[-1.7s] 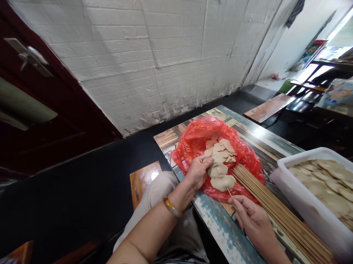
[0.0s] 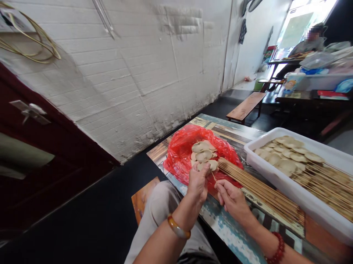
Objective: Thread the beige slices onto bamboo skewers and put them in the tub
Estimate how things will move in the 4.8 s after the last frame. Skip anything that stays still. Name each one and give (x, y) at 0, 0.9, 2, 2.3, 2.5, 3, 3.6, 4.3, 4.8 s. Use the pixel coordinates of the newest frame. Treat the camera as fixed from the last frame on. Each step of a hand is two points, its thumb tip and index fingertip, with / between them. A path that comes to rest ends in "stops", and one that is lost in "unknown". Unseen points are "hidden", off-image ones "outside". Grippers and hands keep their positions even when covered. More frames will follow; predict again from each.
bamboo skewer with beige slices: (208, 162) (205, 168) (207, 170) (206, 169) (205, 171) (204, 173) (205, 173) (222, 162) (221, 162)
left hand: (211, 163)/(207, 160) (199, 155)/(198, 151) (207, 165)/(200, 157) (204, 162)/(199, 156) (190, 154)/(191, 151) (192, 152)/(187, 148) (199, 157)/(194, 152) (182, 156)/(183, 155) (199, 158)/(199, 155)
right hand: (218, 185)/(215, 190) (215, 188)/(215, 193) (215, 189)/(215, 194) (216, 189)/(215, 194) (215, 190)/(214, 195) (213, 192)/(212, 197) (214, 190)/(214, 197) (228, 180)/(225, 185) (227, 179)/(225, 184)

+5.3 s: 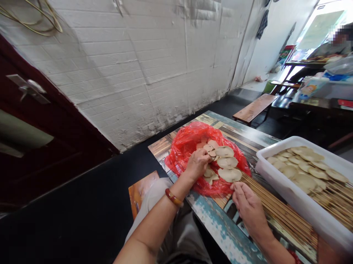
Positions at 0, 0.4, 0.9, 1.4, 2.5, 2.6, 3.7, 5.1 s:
bamboo skewer with beige slices: (228, 166) (227, 167) (227, 167) (227, 167) (218, 172) (216, 173) (211, 177) (211, 176)
beige oval slice: hidden hidden (211, 150) (211, 151) (198, 150) (199, 151) (194, 150) (196, 151)
left hand: (210, 161)/(212, 162) (207, 160)/(210, 163) (211, 161)/(211, 158) (206, 161)/(210, 162) (200, 154)/(198, 150) (199, 154)/(197, 150) (193, 151)/(193, 150) (197, 154)/(196, 152)
right hand: (234, 185)/(232, 191) (234, 185)/(233, 193) (234, 186)/(233, 193) (234, 186)/(232, 192) (225, 192)/(224, 199) (223, 193)/(222, 200) (221, 196)/(219, 201) (220, 195)/(219, 200)

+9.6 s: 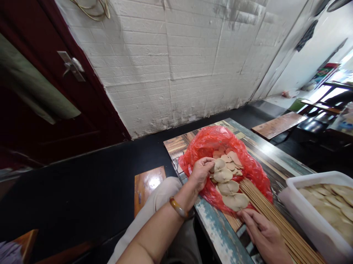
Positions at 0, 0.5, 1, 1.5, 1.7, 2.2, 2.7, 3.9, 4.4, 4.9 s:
bamboo skewer with beige slices: (231, 191) (231, 190) (230, 190) (231, 190) (231, 189) (235, 185) (244, 184) (245, 176) (248, 177) (244, 181)
beige oval slice: (218, 165) (219, 165) (219, 164) (221, 165) (221, 164) (224, 160) (236, 157) (243, 147) (247, 147) (238, 149)
left hand: (216, 162)/(216, 161) (217, 164)/(216, 162) (216, 163)/(215, 161) (218, 163)/(217, 161) (219, 164)/(218, 163) (212, 156)/(221, 162) (245, 188)/(248, 185) (258, 195)/(256, 191) (254, 195)/(254, 189) (247, 173)/(245, 171)
right hand: (242, 216)/(237, 216) (241, 215)/(237, 216) (241, 216)/(237, 215) (242, 215)/(237, 217) (242, 214)/(237, 217) (247, 210)/(241, 215) (255, 211)/(245, 213) (249, 214)/(244, 225) (253, 215)/(243, 217) (248, 217)/(240, 220)

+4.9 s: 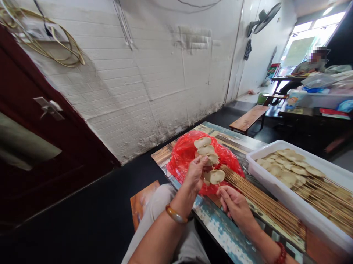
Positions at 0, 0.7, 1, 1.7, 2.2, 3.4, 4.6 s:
bamboo skewer with beige slices: (212, 164) (211, 166) (211, 166) (208, 168) (208, 168) (206, 169) (205, 171)
beige oval slice: (203, 142) (202, 144) (201, 144) (198, 145) (198, 145) (195, 146) (195, 150)
left hand: (209, 157)/(211, 157) (214, 162)/(210, 158) (214, 163)/(208, 158) (200, 150)/(199, 146) (202, 149)/(199, 147) (190, 148)/(192, 147) (195, 147)/(195, 147)
right hand: (220, 190)/(218, 196) (220, 191)/(216, 197) (220, 191)/(219, 201) (218, 193)/(217, 200) (218, 194)/(217, 200) (217, 195)/(215, 200) (217, 196)/(216, 204)

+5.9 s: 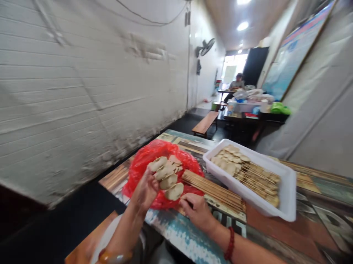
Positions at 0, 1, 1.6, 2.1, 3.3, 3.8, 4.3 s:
bamboo skewer with beige slices: (169, 182) (235, 156) (238, 161) (239, 163) (241, 170) (241, 170) hidden
beige oval slice: (158, 164) (219, 144) (226, 148) (228, 148) (227, 154) (227, 154) hidden
left hand: (154, 166)/(161, 162) (172, 191)/(176, 190) (172, 192)/(176, 190) (172, 192)/(176, 191) (172, 194)/(175, 193) (172, 198)/(176, 196) (173, 201)/(178, 197)
right hand: (184, 200)/(182, 208) (250, 169)/(247, 170) (249, 170)/(252, 177) (250, 177)/(250, 172) (246, 183)/(245, 163) (215, 207)/(210, 190) (208, 196)/(200, 185)

